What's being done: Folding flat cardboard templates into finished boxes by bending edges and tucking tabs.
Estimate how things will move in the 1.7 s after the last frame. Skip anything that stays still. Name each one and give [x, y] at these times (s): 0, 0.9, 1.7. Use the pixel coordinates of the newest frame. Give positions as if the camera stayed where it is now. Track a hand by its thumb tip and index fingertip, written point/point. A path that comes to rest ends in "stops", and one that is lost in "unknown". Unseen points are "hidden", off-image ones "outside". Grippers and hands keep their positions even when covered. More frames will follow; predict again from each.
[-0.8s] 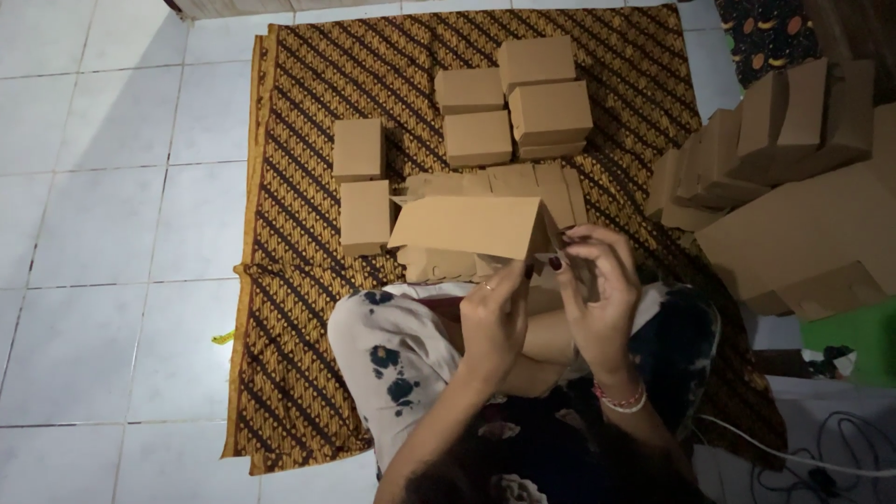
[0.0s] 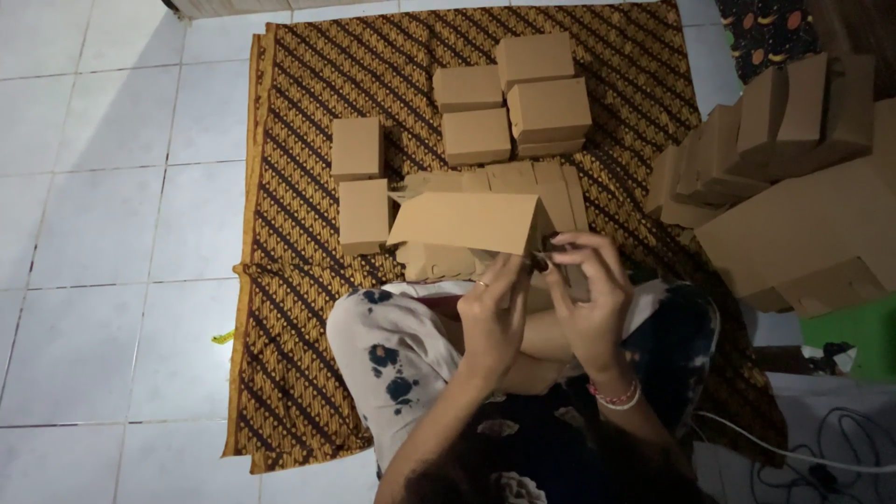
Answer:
partly folded brown cardboard box: [473, 225] [481, 233] [563, 240]
left hand: [523, 274]/[526, 244] [537, 282]/[534, 251] [519, 283]/[516, 267]
right hand: [549, 256]/[552, 256] [564, 247]/[562, 254] [646, 245]/[662, 231]

